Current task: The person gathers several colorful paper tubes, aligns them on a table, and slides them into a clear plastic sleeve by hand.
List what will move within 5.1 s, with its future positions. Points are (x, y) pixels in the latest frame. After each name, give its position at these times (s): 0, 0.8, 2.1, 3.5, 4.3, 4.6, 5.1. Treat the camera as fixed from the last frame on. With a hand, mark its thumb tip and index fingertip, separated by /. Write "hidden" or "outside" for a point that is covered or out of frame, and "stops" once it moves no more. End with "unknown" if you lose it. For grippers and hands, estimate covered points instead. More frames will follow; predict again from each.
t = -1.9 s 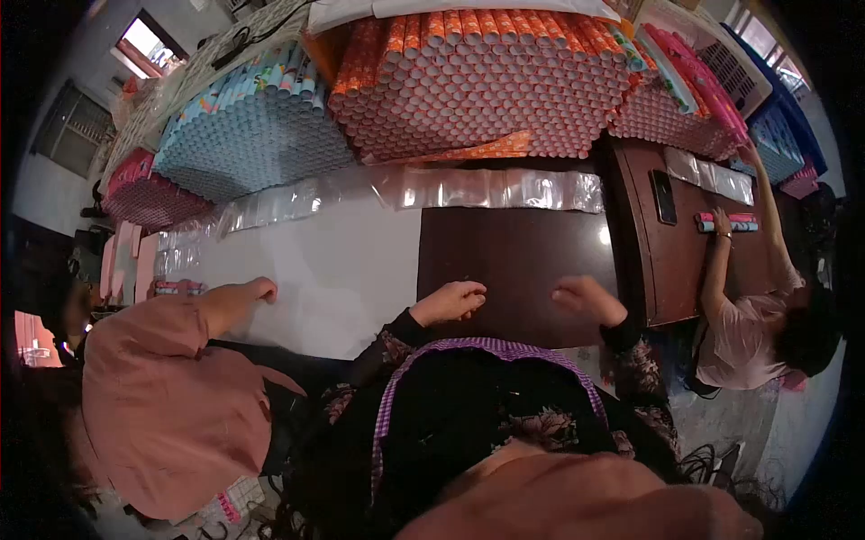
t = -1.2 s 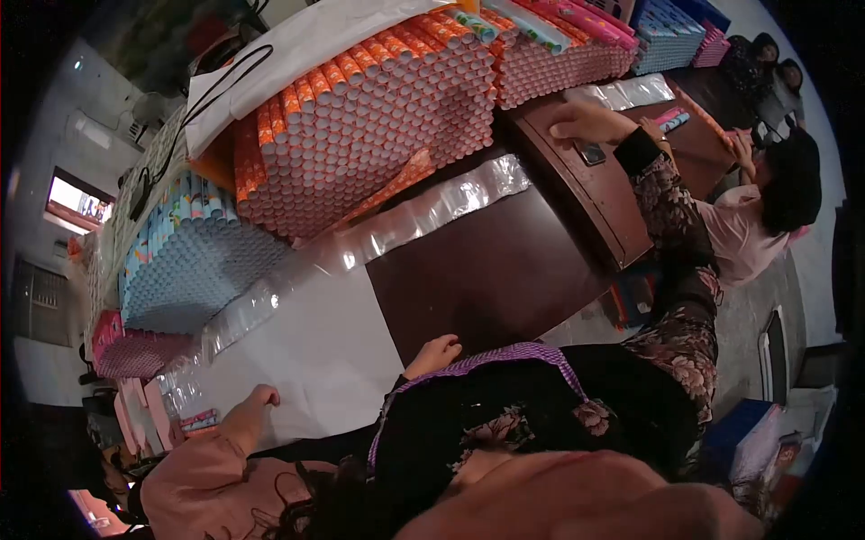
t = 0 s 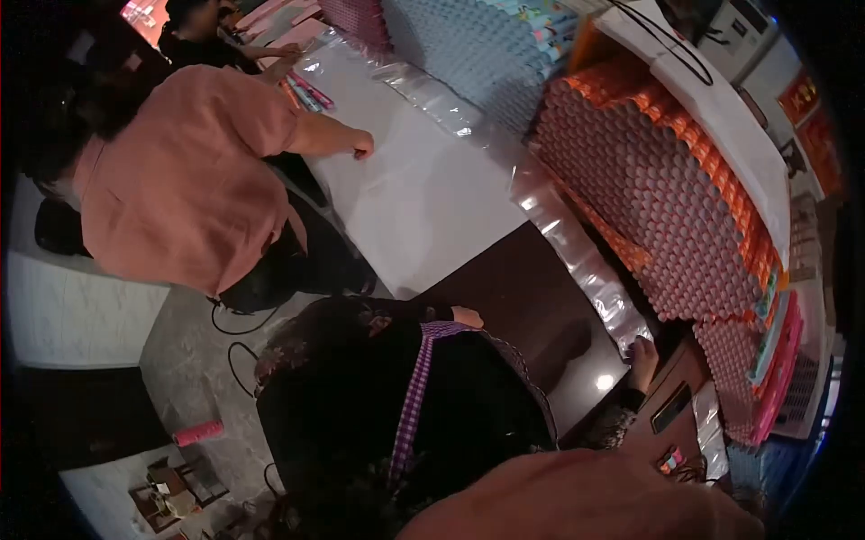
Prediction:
left hand: (471, 340)/(469, 329) (406, 223)/(409, 216) (301, 198)/(305, 202) outside outside outside outside
right hand: (638, 339)/(634, 339) (470, 262)/(481, 250) (480, 268)/(485, 256) outside outside outside outside

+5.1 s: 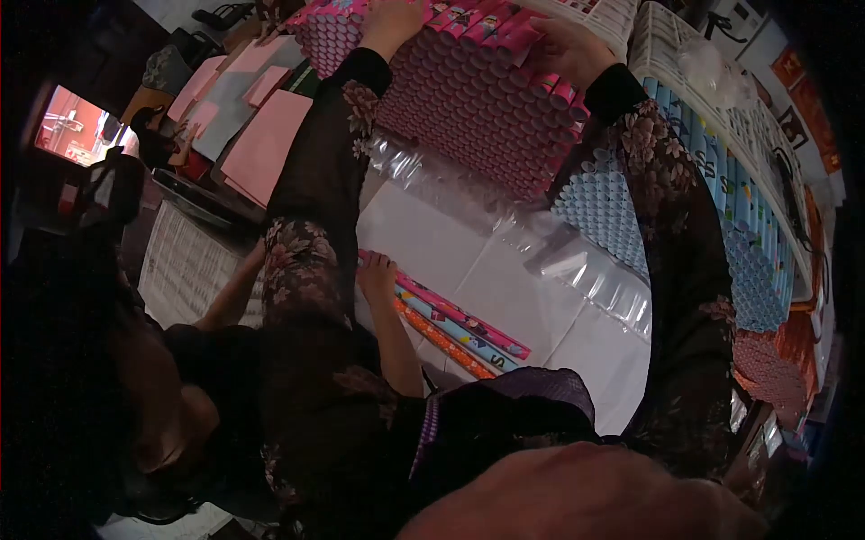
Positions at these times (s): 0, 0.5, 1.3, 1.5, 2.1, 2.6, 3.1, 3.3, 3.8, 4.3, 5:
bunch of pink paper tubes: (476, 24) (489, 23) (498, 25) (497, 36) (522, 67) (562, 88) (617, 229) (655, 355) (699, 440) (748, 447) (774, 404)
left hand: (410, 3)/(404, 6) (438, 11)/(443, 2) (456, 43)/(502, 14) (473, 55)/(482, 37) (464, 84)/(497, 47) (526, 64)/(527, 81) (587, 289)/(581, 266) (607, 411)/(599, 388) (647, 491)/(655, 467) (714, 480)/(719, 463) (757, 427)/(754, 419)
right hand: (537, 16)/(519, 11) (516, 11)/(504, 6) (516, 27)/(503, 15) (504, 55)/(488, 37) (526, 69)/(509, 93) (569, 92)/(553, 113) (583, 314)/(582, 291) (621, 433)/(617, 420) (651, 504)/(653, 490) (711, 486)/(713, 474) (757, 444)/(754, 434)

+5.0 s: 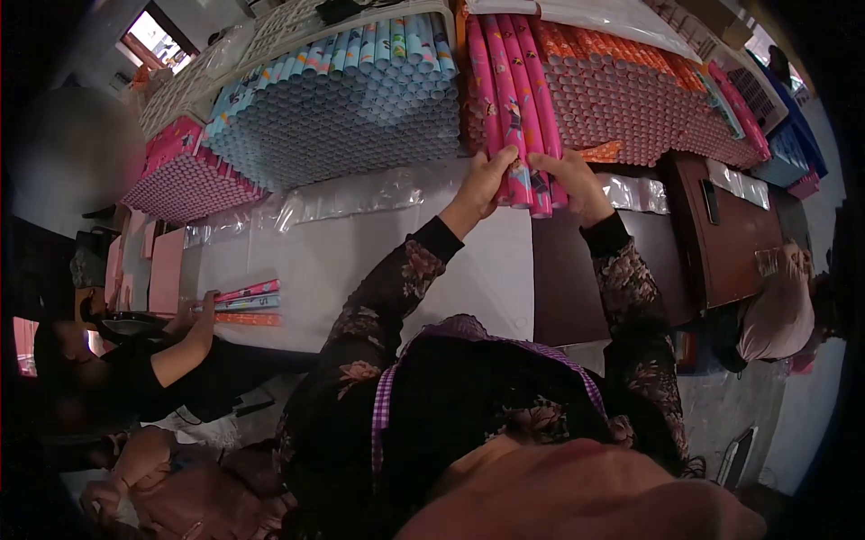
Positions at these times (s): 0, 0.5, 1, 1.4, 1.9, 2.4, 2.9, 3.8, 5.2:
bunch of pink paper tubes: (515, 103) (508, 63) (496, 51) (497, 60) (495, 50) (494, 36) (490, 53) stops
pink patterned paper tube: hidden hidden hidden hidden hidden (531, 64) (544, 150) (598, 194) (619, 259)
left hand: (511, 144)/(513, 146) (505, 64)/(510, 75) (495, 55)/(492, 65) (506, 71)/(470, 58) (534, 96)/(530, 72) (521, 75)/(518, 59) (526, 136)/(533, 147) (533, 89)/(539, 98) (608, 222)/(609, 232)
right hand: (532, 155)/(524, 154) (526, 91)/(515, 81) (515, 72)/(503, 62) (528, 75)/(516, 80) (520, 88)/(519, 85) (536, 91)/(529, 99) (555, 251)/(550, 242) (625, 285)/(620, 265) (628, 304)/(630, 262)

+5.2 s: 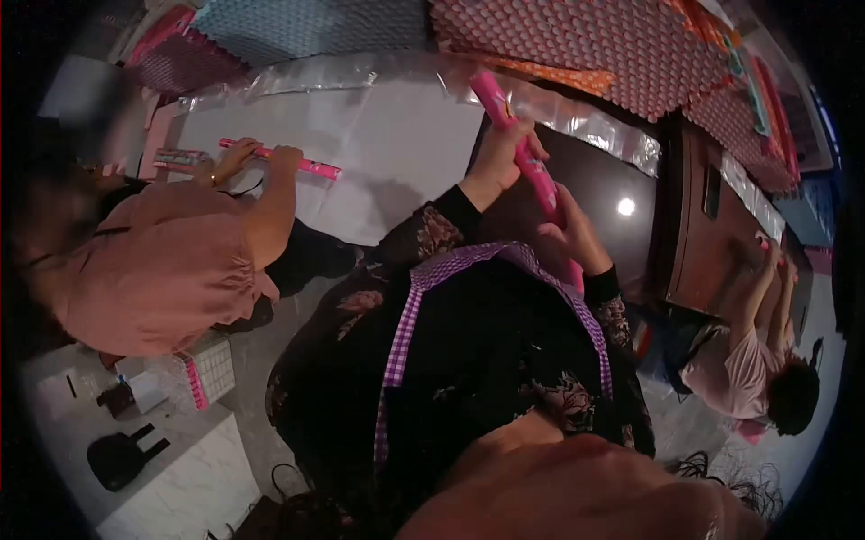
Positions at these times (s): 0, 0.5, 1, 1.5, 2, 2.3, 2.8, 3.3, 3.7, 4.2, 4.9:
pink patterned paper tube: (534, 169) (538, 187) (544, 202) (555, 193) (555, 193) (555, 193) (555, 193) (555, 193) (555, 193) (555, 193) (543, 169)
light blue patterned paper tube: hidden hidden hidden hidden outside outside (416, 21) (461, 138) (476, 157) (478, 166) (492, 190)
left hand: (527, 121)/(528, 134) (456, 115)/(462, 122) (468, 175)/(467, 170) outside outside outside (426, 94)/(429, 98) (483, 229)/(485, 228) (494, 217)/(498, 214) (499, 213)/(504, 208) (530, 264)/(534, 259)
right hand: (538, 229)/(558, 184) (536, 200)/(537, 178) (542, 206)/(541, 189) (544, 198)/(546, 182) (545, 199)/(546, 183) (543, 199)/(546, 184) (545, 193)/(547, 178) (543, 169)/(546, 156) (539, 156)/(539, 140) (540, 160)/(540, 145) (517, 151)/(526, 150)

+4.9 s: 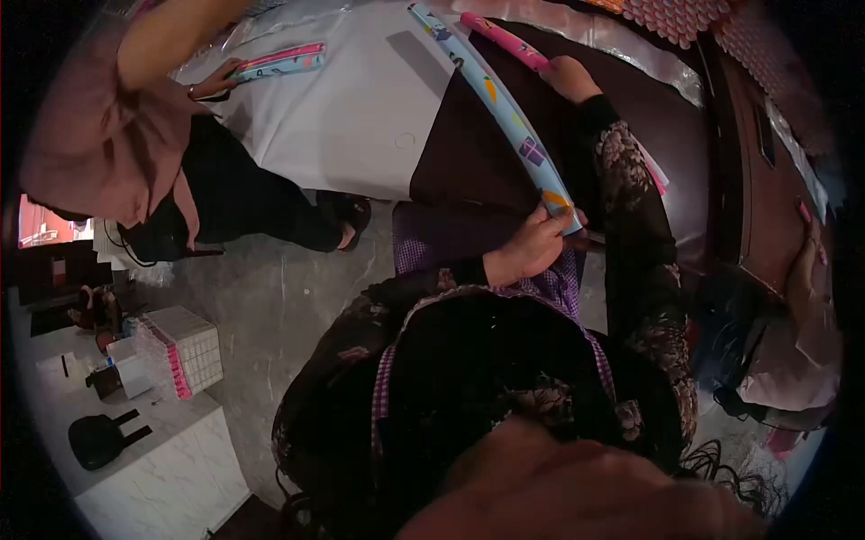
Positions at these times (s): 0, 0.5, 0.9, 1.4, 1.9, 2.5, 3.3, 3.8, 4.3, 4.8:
pink patterned paper tube: (574, 84) (555, 96) (556, 92) (542, 107) (540, 106) (560, 95) (577, 99) stops
light blue patterned paper tube: (504, 108) (539, 121) (541, 117) (531, 123) (531, 117) (559, 108) (577, 114) stops
clear plastic sleeve: (608, 34) (608, 34) (608, 34) (608, 34) (608, 34) (608, 34) (608, 34) (604, 25) (579, 22) (579, 22)
left hand: (566, 207)/(571, 202) (613, 240)/(628, 224) (622, 264)/(626, 258) (613, 261)/(625, 257) (592, 223)/(593, 237) (461, 68)/(465, 68) outside outside (488, 256)/(488, 257) (466, 168)/(465, 165)
right hand: (538, 70)/(550, 73) (521, 78)/(533, 79) (535, 85)/(546, 86) (510, 117)/(534, 99) (523, 127)/(531, 96) (539, 114)/(538, 76) (508, 105)/(515, 70) (508, 106)/(517, 73) (508, 104)/(515, 72) (512, 107)/(510, 64)

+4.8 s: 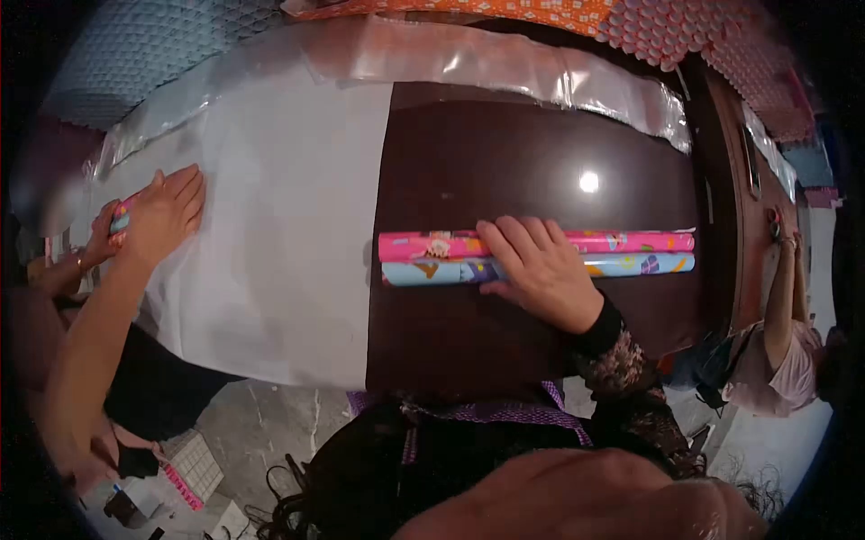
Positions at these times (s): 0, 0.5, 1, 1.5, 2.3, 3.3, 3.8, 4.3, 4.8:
clear plastic sleeve: (541, 70) (541, 70) (541, 70) (541, 70) (528, 95) (500, 144) (523, 151) (527, 158) (517, 154)
left hand: (416, 278)/(413, 271) (359, 281)/(356, 272) (430, 366)/(431, 353) (418, 115)/(384, 97) outside (356, 79)/(358, 73) (405, 101)/(379, 111) (440, 104)/(416, 124) (374, 65)/(340, 87)
right hand: (491, 286)/(487, 225) (499, 269)/(489, 222) (493, 288)/(503, 240) (489, 281)/(493, 233) (490, 283)/(497, 236) (487, 280)/(494, 234) stops

